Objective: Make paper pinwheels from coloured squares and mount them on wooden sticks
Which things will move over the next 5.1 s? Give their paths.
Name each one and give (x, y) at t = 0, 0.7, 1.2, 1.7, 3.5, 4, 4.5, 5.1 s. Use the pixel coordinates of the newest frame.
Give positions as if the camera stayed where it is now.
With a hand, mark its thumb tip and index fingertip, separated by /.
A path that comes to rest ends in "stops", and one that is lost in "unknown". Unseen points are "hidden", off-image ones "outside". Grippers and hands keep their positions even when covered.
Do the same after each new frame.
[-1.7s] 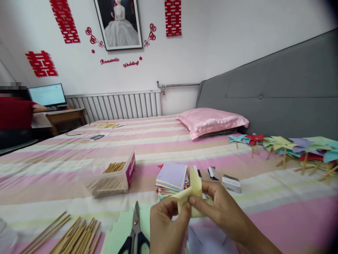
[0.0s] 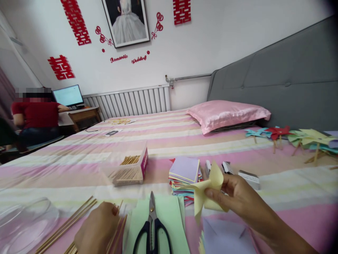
yellow paper pinwheel: (208, 191) (216, 195) (233, 191) (229, 195) (236, 196) (239, 196) (231, 196) (215, 167)
wooden stick: (117, 213) (196, 191) (209, 192) (217, 190) hidden hidden (223, 191) (206, 186)
left hand: (115, 215)/(119, 218) (200, 194)/(205, 207) (208, 198)/(210, 210) (216, 201)/(217, 205) unknown
right hand: (203, 191)/(198, 186) (216, 185)/(202, 178) (233, 183)/(227, 182) (228, 190)/(222, 194) (227, 189)/(225, 196) (232, 191)/(225, 195) (227, 193)/(222, 191) (216, 166)/(214, 169)

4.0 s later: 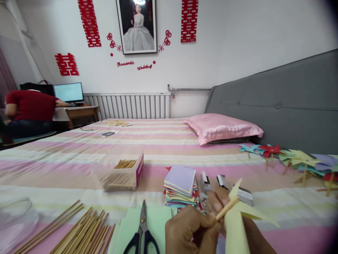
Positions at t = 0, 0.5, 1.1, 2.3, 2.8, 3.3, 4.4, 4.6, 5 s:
yellow paper pinwheel: (236, 210) (229, 209) (214, 179) (207, 175) (204, 172) (211, 174) (219, 178) (218, 176) (218, 173)
wooden stick: hidden (221, 204) (204, 198) (198, 194) (196, 192) (201, 195) (206, 198) (205, 196) (205, 194)
right hand: (230, 204)/(222, 209) (226, 206)/(220, 204) (215, 178)/(212, 180) (222, 174)/(219, 174) (223, 172)/(211, 173) (217, 174)/(214, 169) (226, 170)/(223, 165) (229, 168)/(229, 159) (221, 173)/(217, 171)

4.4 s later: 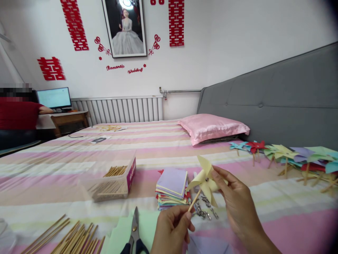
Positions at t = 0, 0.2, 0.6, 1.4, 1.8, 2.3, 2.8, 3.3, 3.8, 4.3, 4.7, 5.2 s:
yellow paper pinwheel: (206, 179) (205, 178) (204, 175) (208, 178) (204, 178) (195, 174) (194, 172) (196, 174) (196, 173) (192, 171) stops
wooden stick: (195, 200) (194, 199) (194, 197) (196, 200) (197, 203) (190, 188) (192, 189) (194, 191) (194, 190) (191, 188) (191, 188) (186, 196)
left hand: (195, 210)/(198, 216) (193, 208)/(196, 214) (194, 206)/(197, 212) (198, 209)/(200, 215) (197, 219)/(202, 223) (194, 212)/(197, 214) (194, 214)/(196, 214) (195, 214)/(197, 216) (195, 215)/(196, 216) (194, 213)/(195, 214) (193, 212)/(194, 213) (189, 208)/(187, 213)
right hand: (212, 171)/(211, 167) (214, 170)/(216, 160) (206, 175)/(204, 172) (208, 175)/(204, 174) (204, 178)/(200, 176) (215, 174)/(213, 169) (207, 178)/(206, 175) (205, 179)/(205, 177) (205, 179)/(204, 177) (199, 183)/(197, 180) (200, 182)/(198, 176) (192, 195)/(194, 194)

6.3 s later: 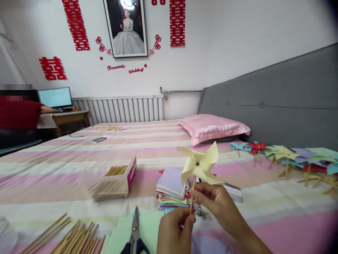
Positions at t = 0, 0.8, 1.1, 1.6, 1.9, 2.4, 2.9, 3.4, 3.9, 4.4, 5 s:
yellow paper pinwheel: (198, 163) (190, 160) (194, 161) (194, 161) (193, 160) (190, 159) (190, 159) (193, 160) (193, 161) (191, 161) (193, 163)
right hand: (191, 192)/(191, 199) (207, 177)/(201, 176) (213, 173)/(211, 176) (211, 174)/(210, 178) (211, 174)/(210, 177) (198, 183)/(196, 181) (190, 192)/(191, 191) (189, 193)/(189, 193) (189, 194)/(188, 194) (189, 195)/(188, 196) (187, 196)/(188, 198)

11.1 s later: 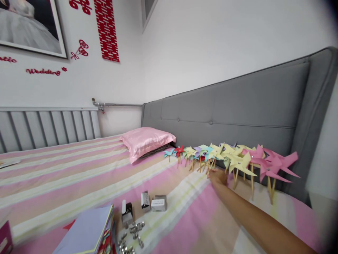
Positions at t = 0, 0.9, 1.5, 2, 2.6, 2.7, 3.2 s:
yellow paper pinwheel: (217, 152) (214, 160) stops
wooden stick: (211, 167) (208, 178) stops
right hand: (210, 170)/(210, 168) (98, 231)/(104, 221) outside outside outside outside (106, 250)/(101, 249)

